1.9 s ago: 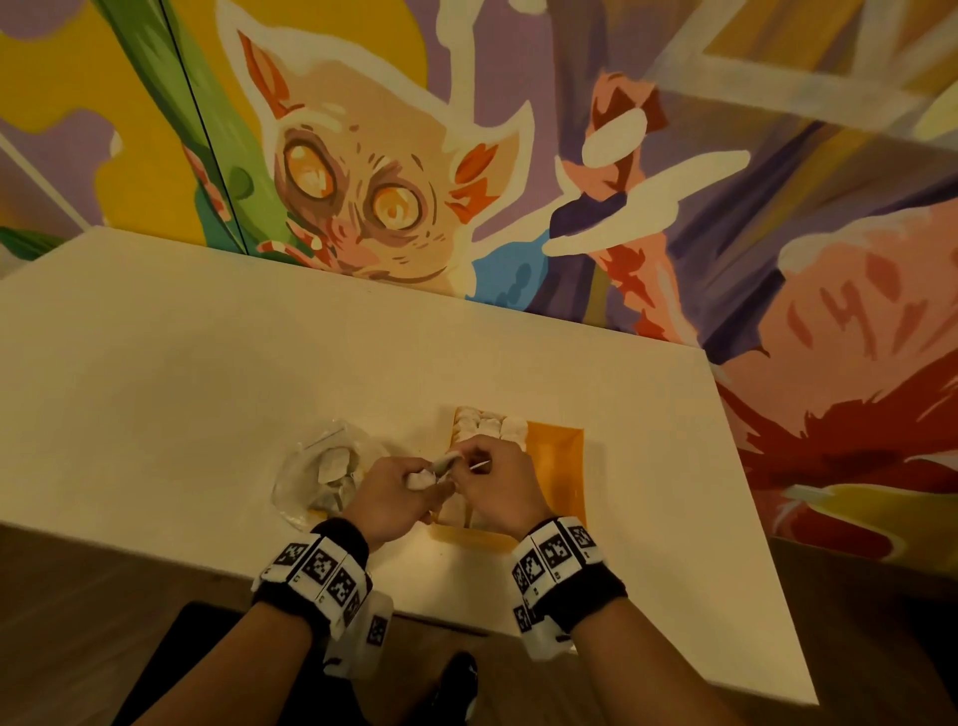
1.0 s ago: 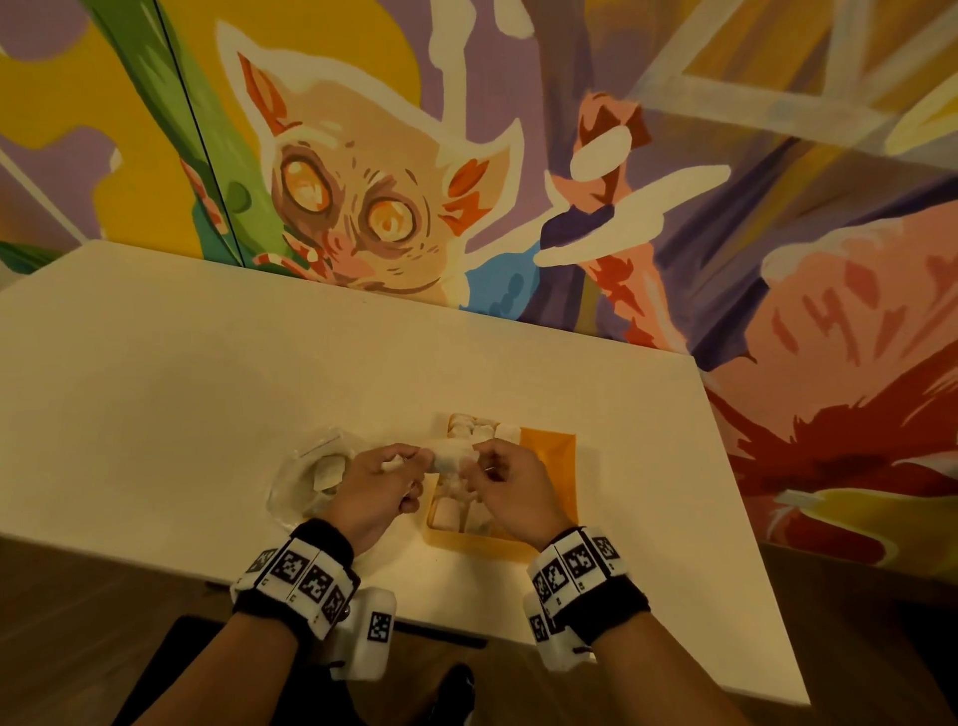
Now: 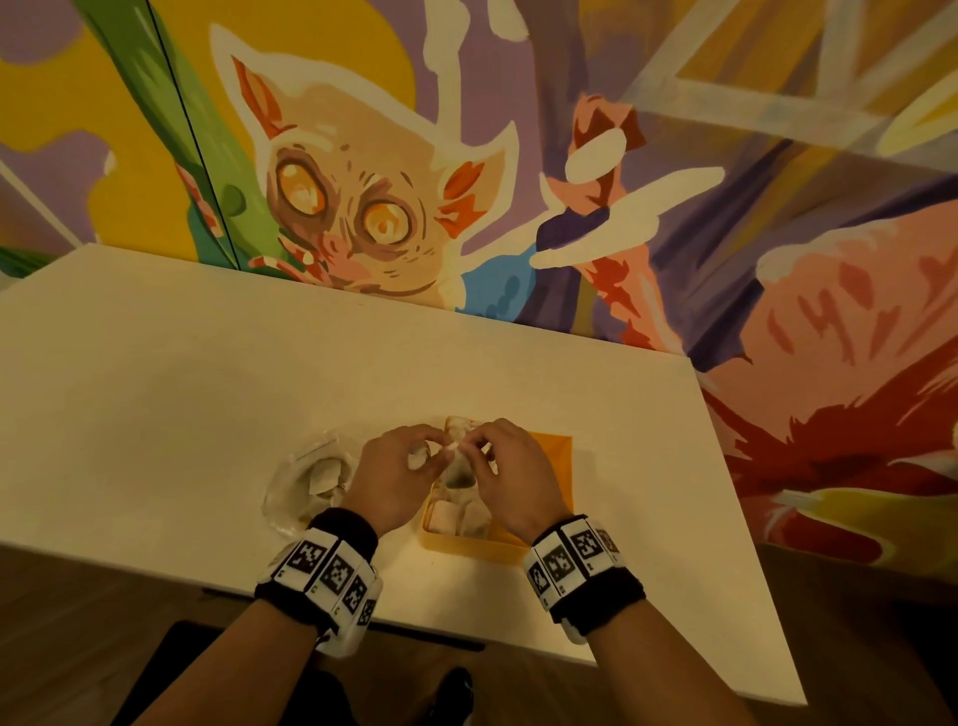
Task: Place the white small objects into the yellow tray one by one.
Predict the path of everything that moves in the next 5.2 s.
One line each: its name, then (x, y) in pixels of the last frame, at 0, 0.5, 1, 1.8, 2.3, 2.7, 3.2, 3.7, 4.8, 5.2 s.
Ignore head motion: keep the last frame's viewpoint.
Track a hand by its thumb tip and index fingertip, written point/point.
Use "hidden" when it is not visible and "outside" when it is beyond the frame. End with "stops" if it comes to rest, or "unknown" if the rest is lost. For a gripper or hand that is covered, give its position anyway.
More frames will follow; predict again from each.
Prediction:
white tea bag: (457, 467) (463, 458) (478, 461) (501, 489) (501, 482) hidden hidden hidden hidden hidden
white tea bag: hidden hidden hidden hidden hidden hidden (428, 488) (433, 491) (463, 481) (462, 461)
left hand: (449, 445)/(451, 442) (450, 434)/(453, 436) (451, 444)/(453, 448) (433, 506)/(421, 511) (436, 508)/(427, 509) (439, 503)/(440, 467) (438, 514)/(452, 462) (435, 496)/(446, 470) (451, 467)/(461, 459) (455, 448)/(458, 449)
right hand: (466, 444)/(461, 449) (463, 458)/(461, 468) (487, 459)/(485, 467) (498, 490)/(508, 505) (496, 491)/(508, 500) (471, 465)/(472, 458) (431, 483)/(433, 481) (454, 473)/(456, 469) (467, 468)/(465, 441) (470, 449)/(467, 446)

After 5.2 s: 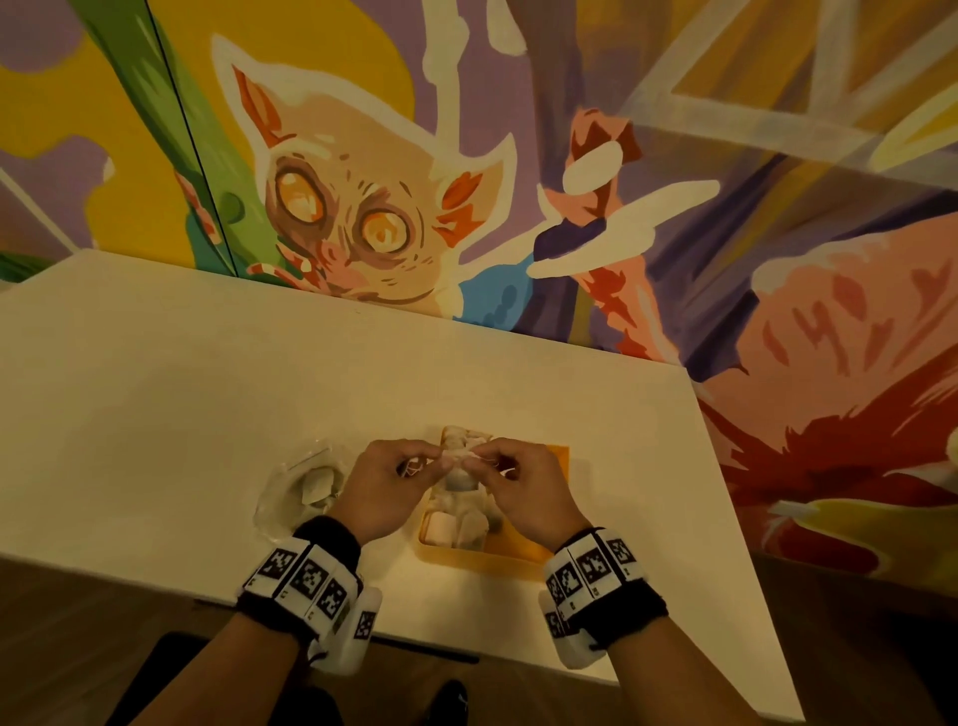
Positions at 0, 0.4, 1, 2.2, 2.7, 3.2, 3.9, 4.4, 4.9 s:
white tea bag: (458, 472) (458, 466) (467, 471) (495, 506) (495, 505) (498, 502) hidden hidden hidden
white tea bag: hidden hidden hidden hidden hidden hidden (438, 490) (452, 465) (458, 464)
left hand: (450, 458)/(454, 459) (451, 449)/(453, 449) (455, 455)/(457, 454) (422, 518)/(411, 544) (423, 519)/(413, 541) (427, 518)/(420, 523) (434, 490)/(444, 473) (446, 457)/(447, 453) (448, 451)/(453, 452)
right hand: (466, 460)/(463, 456) (463, 470)/(468, 474) (471, 473)/(486, 493) (501, 514)/(513, 495) (501, 512)/(511, 492) (492, 507)/(505, 497) (446, 482)/(447, 480) (458, 458)/(457, 460) (451, 460)/(455, 466)

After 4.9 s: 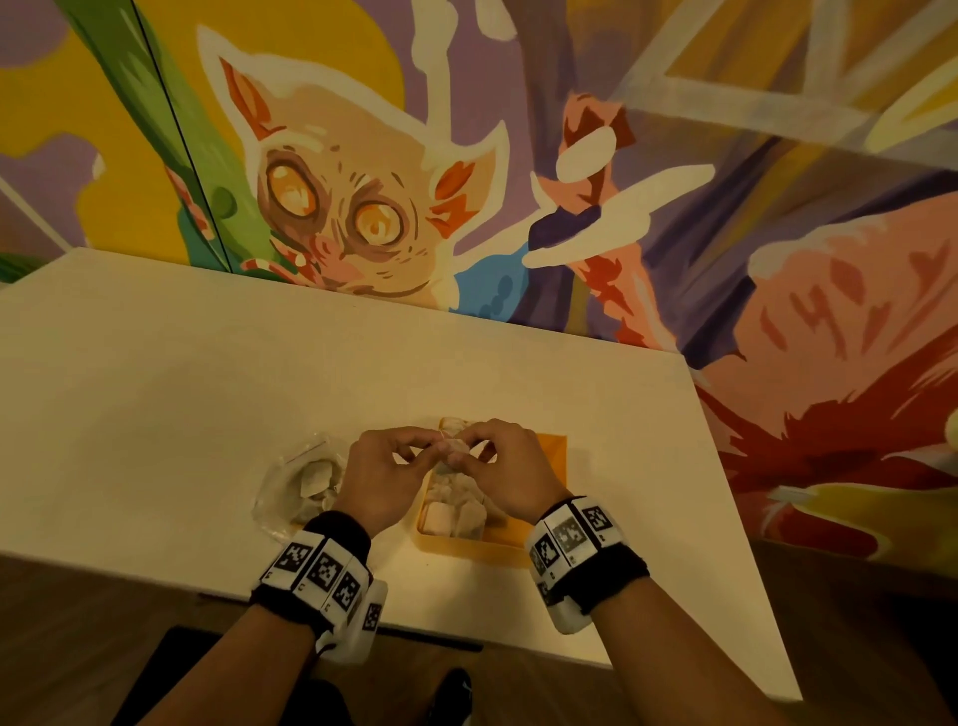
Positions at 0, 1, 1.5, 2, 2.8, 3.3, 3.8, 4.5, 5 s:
white tea bag: (454, 454) (497, 512) (497, 509) stops
white tea bag: hidden hidden hidden hidden hidden hidden hidden (315, 482) (343, 458)
clear plastic bag of tea bags: (305, 488) (305, 488) (305, 488) (305, 488) (325, 489) (324, 493) (320, 498) (301, 489) (301, 489)
left hand: (444, 441)/(448, 442) (419, 510)/(415, 497) (419, 509)/(415, 495) (421, 509)/(416, 496) (349, 509)/(349, 497) (341, 496)/(338, 507) (301, 473)/(302, 469) (305, 462)/(316, 466) (338, 448)/(350, 452)
right hand: (447, 450)/(451, 456) (505, 511)/(516, 505) (497, 515)/(514, 502) (493, 512)/(505, 495) (340, 555)/(333, 505) (342, 551)/(341, 521) (350, 537)/(360, 514) (316, 477)/(321, 463) (339, 461)/(343, 448)

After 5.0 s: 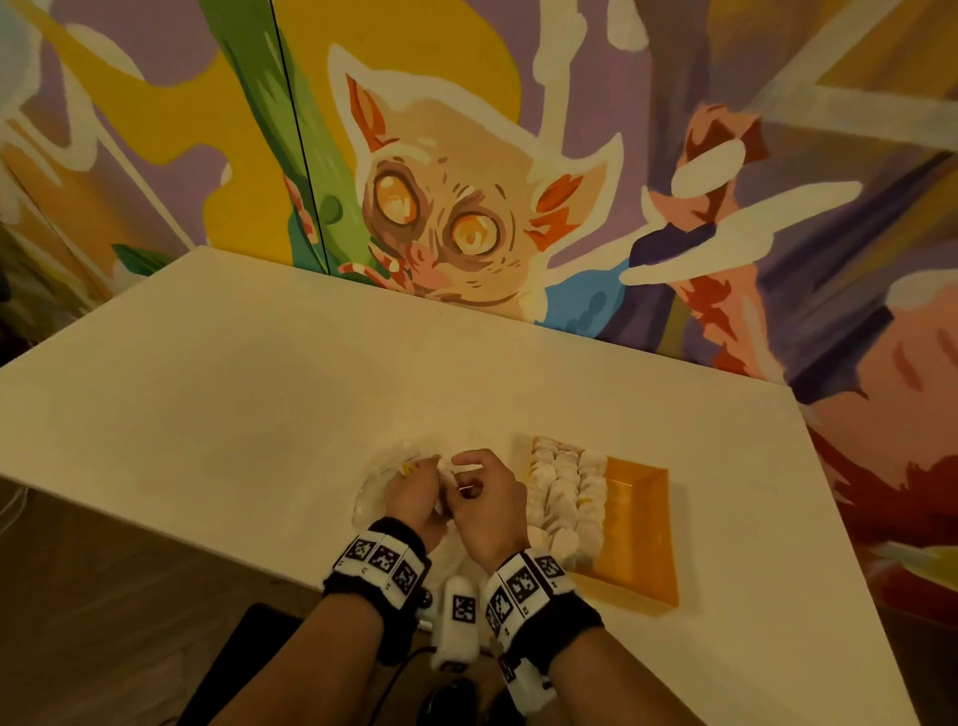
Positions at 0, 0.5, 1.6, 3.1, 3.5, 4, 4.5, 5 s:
white tea bag: (446, 473) (497, 467) (594, 549) (590, 536) hidden hidden hidden hidden
white tea bag with yellow tag: (409, 469) hidden (499, 503) (511, 524) (517, 505) (542, 497) (556, 497) (562, 495)
left hand: (439, 462)/(449, 466) (463, 446)/(464, 468) (519, 507)/(497, 502) (519, 525)/(506, 542) (529, 504)/(520, 527) (553, 513)/(545, 524) (550, 489)/(547, 498) (553, 488)/(554, 491)
right hand: (445, 477)/(449, 464) (507, 450)/(505, 450) (599, 552)/(611, 557) (582, 563)/(601, 563) (574, 501)/(579, 494) (550, 493)/(551, 489) (561, 493)/(567, 487) (556, 493)/(558, 487)

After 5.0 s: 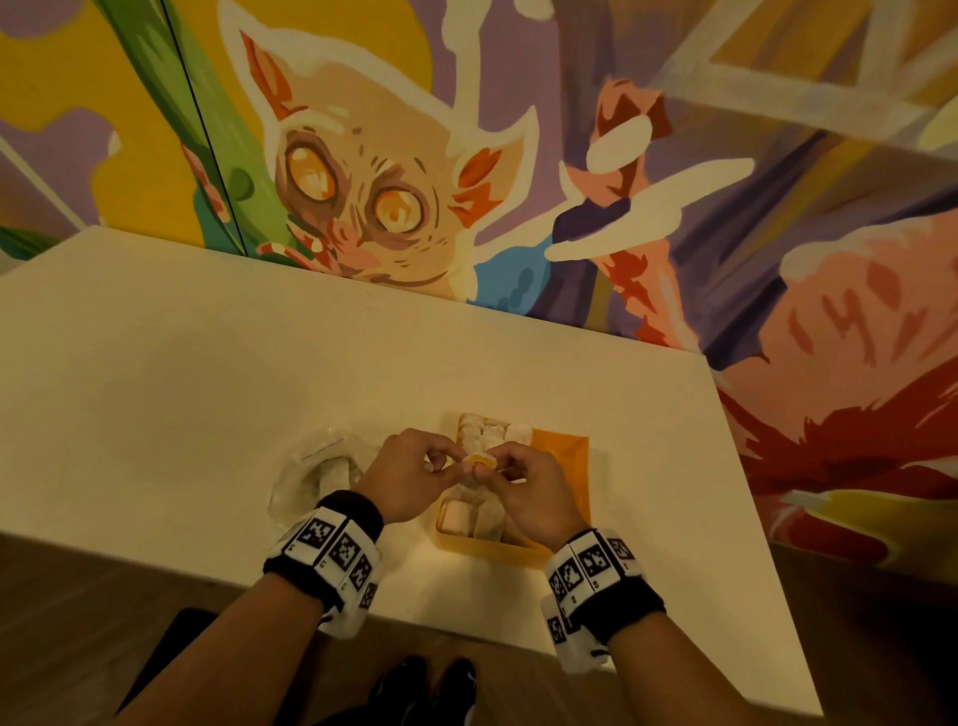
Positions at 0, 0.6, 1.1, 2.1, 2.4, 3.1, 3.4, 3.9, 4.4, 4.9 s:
white tea bag with yellow tag: (477, 467) (515, 497) (512, 530) (514, 516) (514, 505) stops
white tea bag: hidden (433, 481) hidden hidden hidden (434, 475) (458, 471) (479, 468) (516, 521) (511, 527)
left hand: (469, 461)/(471, 464) (453, 474)/(444, 476) (441, 509)/(427, 519) (441, 507)/(428, 522) (442, 496)/(429, 508) (410, 418)/(456, 446) (460, 458)/(467, 452) (471, 457)/(478, 454) (447, 499)/(433, 473) (433, 504)/(429, 496)
right hand: (472, 465)/(474, 460) (510, 509)/(526, 515) (500, 534)/(522, 527) (512, 515)/(524, 483) (500, 513)/(529, 465) (430, 477)/(434, 479) (456, 458)/(454, 466) (477, 468)/(480, 473) (535, 523)/(530, 523) (508, 515)/(527, 513)

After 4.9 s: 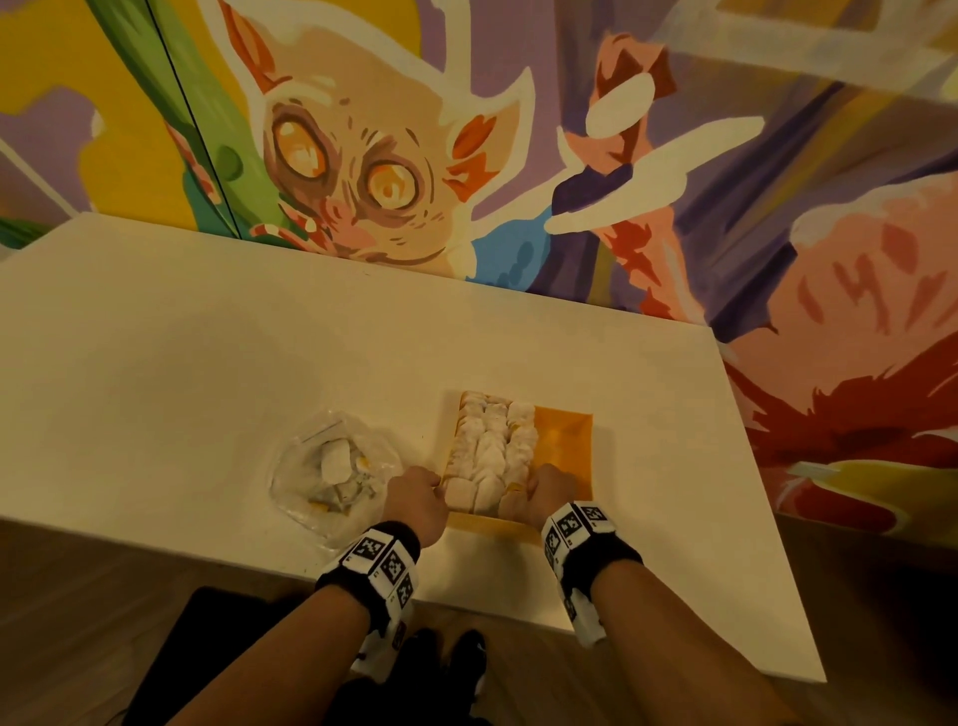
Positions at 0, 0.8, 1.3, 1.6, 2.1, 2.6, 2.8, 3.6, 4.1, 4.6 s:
small bunch of white tea bags: hidden hidden hidden hidden (347, 493) (338, 483) (322, 465) (331, 461) (312, 470) (313, 462)
clear plastic bag of tea bags: (337, 476) (337, 476) (323, 491) (320, 496) (325, 493) (334, 496) (334, 498) (331, 497) (333, 495) (307, 505)
left hand: (434, 484)/(430, 475) (349, 465)/(350, 476) (331, 522)/(332, 499) (347, 537)/(343, 512) (348, 507)/(329, 512) (340, 497)/(337, 501) (342, 480)/(340, 479) (346, 472)/(334, 481) (333, 469)/(335, 483) (333, 428)/(340, 445)
right hand: (511, 493)/(530, 490) (410, 491)/(414, 508) (344, 521)/(364, 519) (374, 530)/(374, 517) (367, 531)/(365, 525) (354, 556)/(357, 532) (359, 555)/(356, 526) (357, 508)/(368, 514) (350, 499)/(401, 479) (305, 464)/(333, 451)

